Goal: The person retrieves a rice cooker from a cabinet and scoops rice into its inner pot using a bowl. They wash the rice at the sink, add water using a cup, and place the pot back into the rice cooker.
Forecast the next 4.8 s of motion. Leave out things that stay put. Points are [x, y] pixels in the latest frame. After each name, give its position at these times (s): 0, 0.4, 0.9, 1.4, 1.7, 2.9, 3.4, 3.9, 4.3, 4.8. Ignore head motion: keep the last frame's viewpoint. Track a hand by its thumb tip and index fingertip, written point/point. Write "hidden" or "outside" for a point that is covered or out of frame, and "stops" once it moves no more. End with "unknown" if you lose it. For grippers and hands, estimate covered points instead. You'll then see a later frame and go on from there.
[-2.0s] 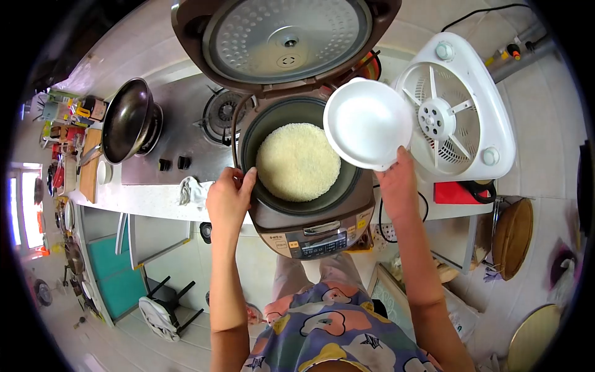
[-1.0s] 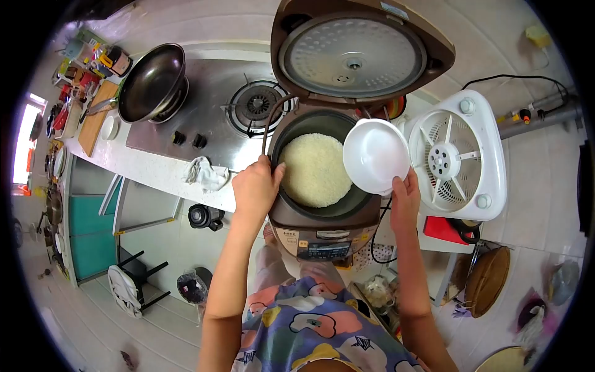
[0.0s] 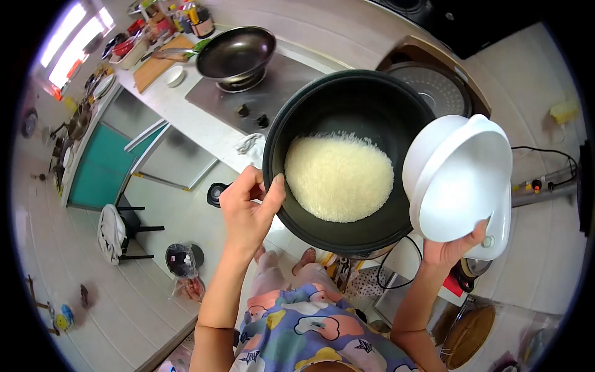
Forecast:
white plastic bowl: [458, 179] [258, 227] [267, 230] [311, 185] [311, 193] hidden hidden hidden hidden hidden
black rice cooker inner pot: [349, 163] [230, 233] [233, 261] [257, 247] [260, 248] [174, 245] [118, 214] [86, 190] [68, 168] [52, 161]
left hand: [280, 180]/[264, 192] [194, 255]/[194, 255] [204, 268]/[203, 260] [235, 258]/[233, 254] [239, 259]/[239, 256] [151, 268]/[155, 269] [97, 236]/[104, 233] [71, 211]/[79, 209] [55, 184]/[60, 182] [45, 167]/[48, 167]
right hand: [481, 224]/[470, 191] [285, 251]/[284, 224] [274, 238]/[277, 241] [310, 194]/[318, 183] [307, 195]/[322, 191] [171, 241]/[172, 233] [115, 207]/[118, 201] [81, 176]/[83, 170] [63, 156]/[65, 150] [52, 136]/[53, 133]

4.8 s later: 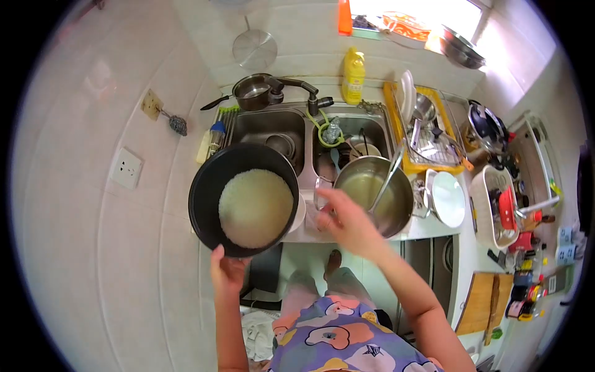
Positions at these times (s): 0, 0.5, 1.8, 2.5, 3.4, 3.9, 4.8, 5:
black rice cooker inner pot: [244, 200] [260, 134] [267, 126] [265, 129] [262, 126] [264, 129] [270, 131] [270, 129]
left hand: [219, 247]/[226, 230] [239, 159]/[242, 160] [252, 155]/[249, 148] stops
right hand: [319, 219]/[322, 193] [333, 126]/[332, 111] [304, 128]/[306, 130] [301, 134]/[300, 134] [298, 132]/[296, 132] [299, 136]/[300, 133] [323, 118]/[335, 114] [327, 111]/[344, 103]

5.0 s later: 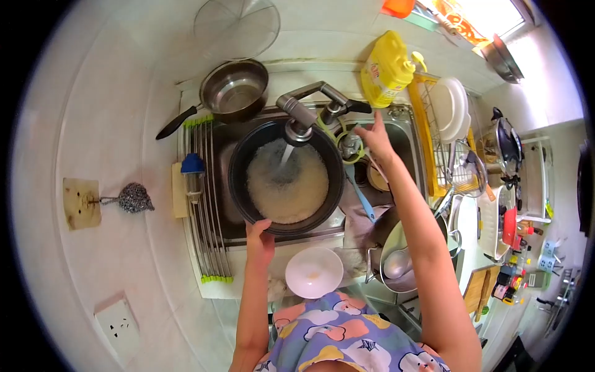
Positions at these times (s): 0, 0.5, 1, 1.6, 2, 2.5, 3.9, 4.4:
black rice cooker inner pot: [286, 177] [286, 176] [277, 203] [427, 318] [474, 308] [477, 309] [482, 305] [482, 305]
faucet lever handle: [360, 107] [358, 108] [348, 112] [348, 112] [348, 112] hidden hidden hidden
left hand: [266, 221]/[260, 211] [262, 219]/[258, 207] [244, 247]/[247, 235] [345, 344]/[336, 320] [455, 313]/[459, 301] [475, 300]/[475, 292] [518, 253]/[518, 252] [517, 234]/[516, 234]
right hand: [355, 128]/[373, 110] [354, 133]/[367, 113] [328, 208]/[324, 210] [441, 328]/[442, 311] [465, 331]/[461, 327] [466, 329]/[462, 328] [512, 272]/[512, 269] [510, 270]/[510, 267]

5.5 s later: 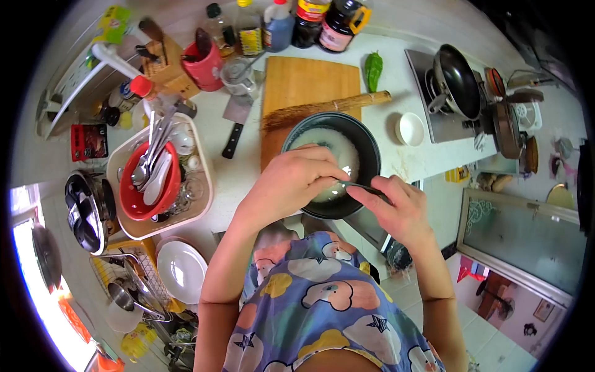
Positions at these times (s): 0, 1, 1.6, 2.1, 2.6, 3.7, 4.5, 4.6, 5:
metal spoon with green handle: [358, 187] hidden hidden [344, 184] [333, 180] [324, 177] [343, 194] [350, 179] [341, 180]
left hand: [330, 181]/[342, 174] [277, 187]/[281, 177] [278, 194]/[283, 183] [281, 209]/[286, 197] [284, 221]/[286, 210] [281, 216]/[285, 205] [279, 201]/[284, 191] [279, 199]/[284, 189] unknown
right hand: [372, 203]/[355, 187] [369, 180]/[363, 170] [384, 179]/[379, 172] [373, 196]/[363, 186] [358, 184]/[348, 176] [347, 188]/[341, 179] [369, 207]/[362, 196] [373, 196]/[367, 182] [361, 202]/[356, 189]

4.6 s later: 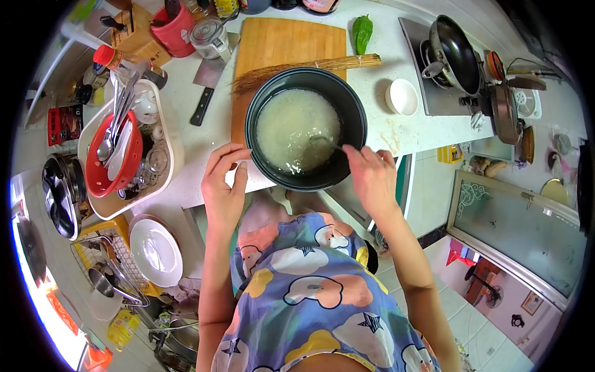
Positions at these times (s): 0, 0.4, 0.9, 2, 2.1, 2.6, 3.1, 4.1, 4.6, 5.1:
black rice cooker inner pot: [306, 129] [306, 129] [306, 129] [306, 129] [306, 129] [306, 129] [306, 129] [390, 214] [405, 241] [419, 249]
metal spoon with green handle: [330, 144] [318, 145] [293, 133] [332, 156] [340, 147] [325, 50] stops
right hand: [358, 164]/[351, 148] [342, 172]/[337, 155] [322, 147]/[316, 135] [367, 180]/[357, 162] [377, 167]/[369, 151] [340, 67]/[336, 56] [360, 134]/[354, 124] [438, 241]/[431, 232] [439, 261]/[433, 249] [449, 268]/[443, 259]

